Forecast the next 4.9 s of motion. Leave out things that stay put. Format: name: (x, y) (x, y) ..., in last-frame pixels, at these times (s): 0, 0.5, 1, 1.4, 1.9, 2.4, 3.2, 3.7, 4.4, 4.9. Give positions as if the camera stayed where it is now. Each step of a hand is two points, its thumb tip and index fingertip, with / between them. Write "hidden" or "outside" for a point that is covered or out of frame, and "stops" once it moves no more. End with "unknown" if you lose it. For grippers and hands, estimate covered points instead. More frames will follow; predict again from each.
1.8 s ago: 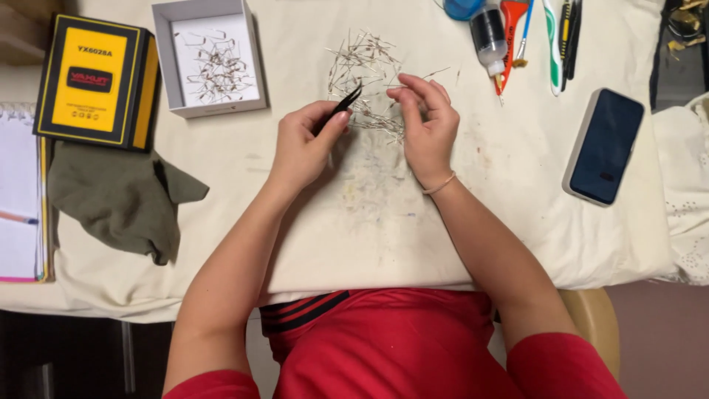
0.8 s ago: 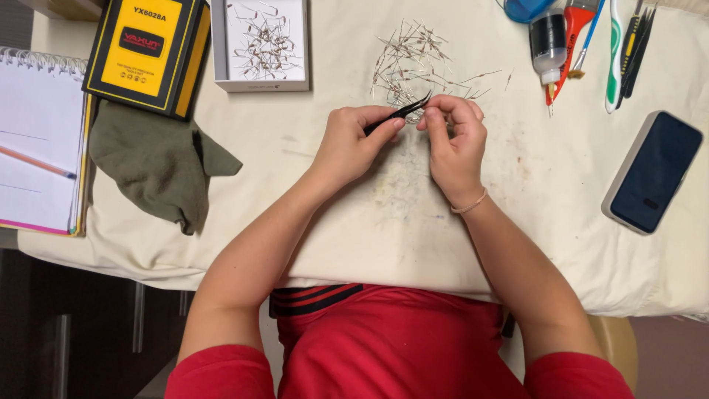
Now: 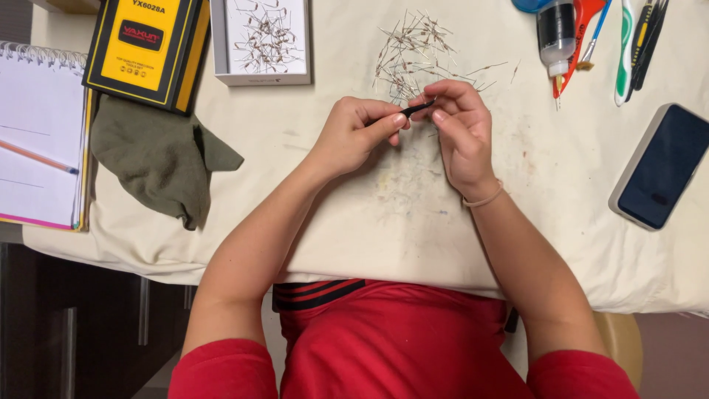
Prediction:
black curved tweezers: (405, 112) (411, 122) (413, 120) (416, 123) (419, 127) (420, 130) (420, 130) (407, 106) (287, 29) (292, 37)
small diode with wire leads: (435, 100) (441, 111) (443, 108) (446, 113) (450, 117) (449, 122) (449, 123) (431, 91) outside hidden
left hand: (401, 117)/(411, 117) (408, 128)/(418, 128) (408, 128)/(420, 124) (410, 132)/(423, 127) (412, 135)/(427, 130) (413, 138)/(428, 133) (414, 139)/(428, 137) (407, 113)/(418, 107) (290, 31)/(302, 30) (283, 22)/(306, 23)
right hand: (436, 108)/(431, 87) (428, 127)/(426, 104) (424, 131)/(427, 100) (420, 134)/(430, 105) (423, 138)/(435, 102) (423, 145)/(424, 111) (421, 147)/(420, 120) (421, 143)/(420, 81) (440, 97)/(440, 90) (418, 118)/(423, 118)

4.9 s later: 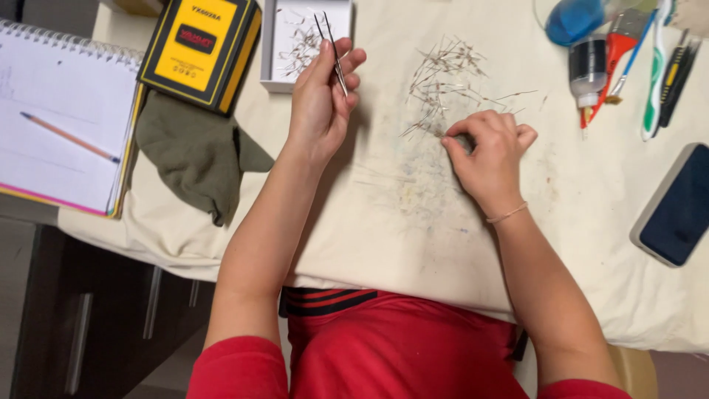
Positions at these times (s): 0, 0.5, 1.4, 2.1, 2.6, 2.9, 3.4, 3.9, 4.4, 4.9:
black curved tweezers: (333, 55) (427, 114) (444, 133) (443, 139) (446, 147) (448, 147) (450, 145) (456, 148) (461, 151) (409, 94)
small diode with wire leads: hidden (476, 108) (474, 119) (475, 131) (473, 141) (475, 143) (479, 140) (487, 138) (491, 143) (425, 63)
left hand: (327, 41)/(347, 44) (428, 126)/(436, 121) (441, 146)/(450, 138) (435, 144)/(446, 149) (439, 151)/(451, 154) (441, 153)/(451, 157) (442, 150)/(454, 152) (449, 153)/(459, 155) (454, 156)/(463, 159) (406, 106)/(417, 99)
right hand: (444, 138)/(450, 138) (479, 113)/(477, 110) (468, 125)/(475, 123) (476, 140)/(477, 109) (469, 152)/(460, 128) (469, 152)/(459, 132) (466, 162)/(462, 132) (460, 162)/(461, 136) (457, 162)/(457, 141) (455, 159)/(452, 113)

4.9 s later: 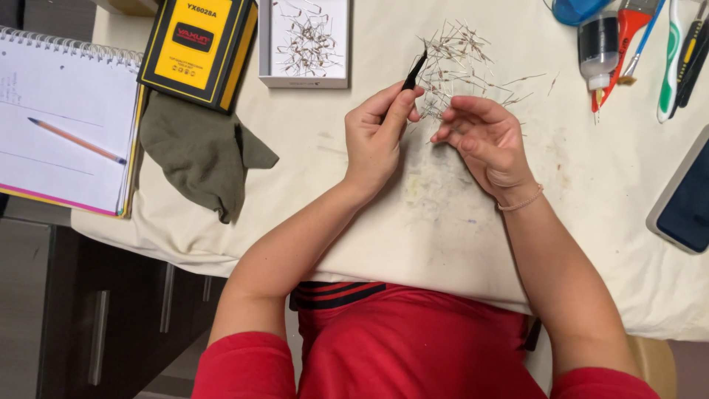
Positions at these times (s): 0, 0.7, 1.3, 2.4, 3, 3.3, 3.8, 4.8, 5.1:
black curved tweezers: (410, 80) (319, 56) (409, 78) (428, 112) (435, 117) (437, 119) (438, 120) (442, 132) (443, 133)
small diode with wire leads: hidden hidden hidden (482, 97) (473, 102) (473, 105) (474, 109) (474, 124) (476, 126)
left hand: (407, 92)/(418, 85) (301, 40)/(326, 40) (413, 90)/(418, 85) (430, 120)/(434, 107) (432, 126)/(441, 116) (434, 126)/(442, 120) (433, 128)/(442, 122) (438, 139)/(447, 140) (440, 140)/(450, 138)
right hand: (458, 146)/(455, 99) (459, 118)/(466, 111) (469, 110)/(472, 114) (484, 99)/(488, 100) (471, 115)/(485, 113) (468, 115)/(485, 111) (469, 116)/(484, 111) (466, 137)/(464, 110) (465, 140)/(464, 115)

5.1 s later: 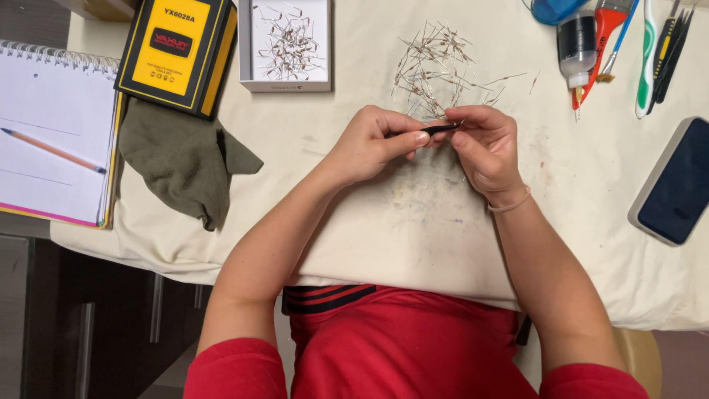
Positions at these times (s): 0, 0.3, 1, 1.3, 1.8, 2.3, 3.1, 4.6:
black curved tweezers: (428, 131) (429, 132) (431, 137) (432, 138) (433, 138) (340, 54) (290, 41) (390, 106)
small diode with wire leads: (460, 123) (461, 122) (463, 131) (465, 131) (466, 131) (339, 13) hidden hidden
left hand: (424, 138)/(434, 136) (425, 138)/(434, 136) (430, 146)/(441, 139) (432, 148)/(442, 144) (434, 147)/(442, 144) (342, 61)/(358, 54) (282, 34)/(299, 29) (415, 114)/(414, 111)
right hand: (449, 137)/(448, 113) (439, 138)/(446, 111) (439, 141)/(446, 123) (440, 144)/(444, 130) (439, 144)/(442, 127) (432, 133)/(434, 108) (436, 122)/(450, 104) (438, 117)/(440, 120)

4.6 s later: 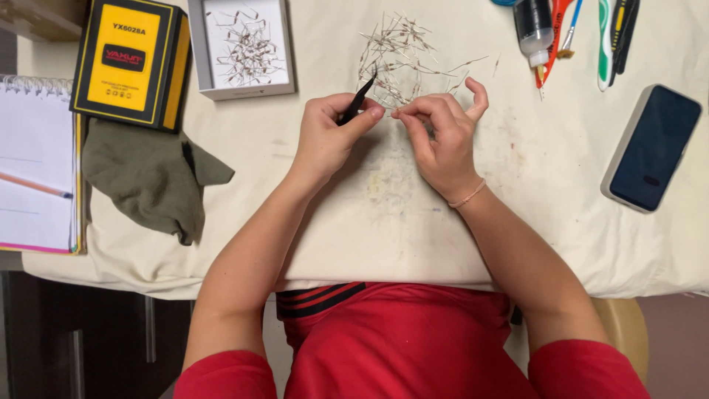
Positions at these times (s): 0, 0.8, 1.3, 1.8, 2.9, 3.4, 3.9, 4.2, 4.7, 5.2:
black curved tweezers: (354, 103) (356, 110) (356, 107) (373, 111) (388, 118) (394, 127) (396, 126) (398, 127) (405, 126) (409, 127)
small diode with wire leads: hidden hidden hidden (426, 91) (420, 103) (427, 115) (429, 115) (431, 112) (433, 108) (437, 106)
left hand: (380, 109)/(379, 106) (386, 113)/(384, 109) (375, 109)/(376, 111) (386, 117)/(385, 101) (385, 119)/(396, 129) (392, 127)/(404, 128) (393, 128)/(404, 128) (395, 130)/(405, 132) (400, 132)/(411, 130) (398, 131)/(410, 126)
right hand: (401, 110)/(404, 112) (412, 110)/(412, 112) (411, 107)/(404, 97) (430, 97)/(427, 97) (418, 126)/(424, 95) (420, 136)/(407, 109) (409, 138)/(402, 112) (413, 139)/(400, 114) (409, 148)/(402, 114) (408, 131)/(406, 117)

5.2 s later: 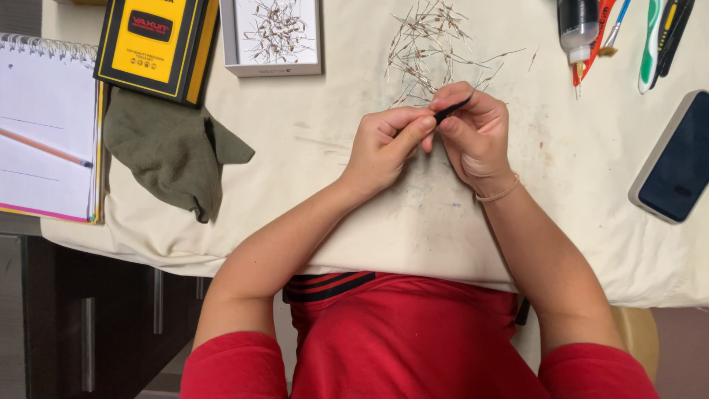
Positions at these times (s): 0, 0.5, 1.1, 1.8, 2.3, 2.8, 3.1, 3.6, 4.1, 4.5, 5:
black curved tweezers: (441, 115) (424, 114) (395, 134) (395, 134) (395, 134) (395, 134) (395, 134) (408, 115) (410, 95) (416, 102) (415, 100)
small diode with wire leads: (471, 95) (471, 79) (421, 106) (427, 111) (428, 110) hidden hidden hidden hidden hidden hidden
small diode with wire leads: hidden hidden hidden hidden hidden hidden hidden (461, 96) (468, 71) (454, 88) (452, 82)
left hand: (427, 119)/(440, 114) (420, 117)/(424, 122) (412, 108)/(419, 102) (417, 114)/(425, 111) (420, 113)/(428, 112) (278, 65)/outside (378, 70)/(370, 56) (407, 128)/(404, 112) (412, 103)/(422, 94) stops
right hand: (437, 120)/(436, 104) (478, 77)/(481, 77) (420, 116)/(425, 114) (431, 122)/(433, 115) (430, 119)/(449, 114) (483, 81)/(486, 65) (450, 130)/(495, 103) (471, 98)/(466, 92) (481, 80)/(473, 59) (455, 94)/(453, 90) (450, 97)/(451, 92)

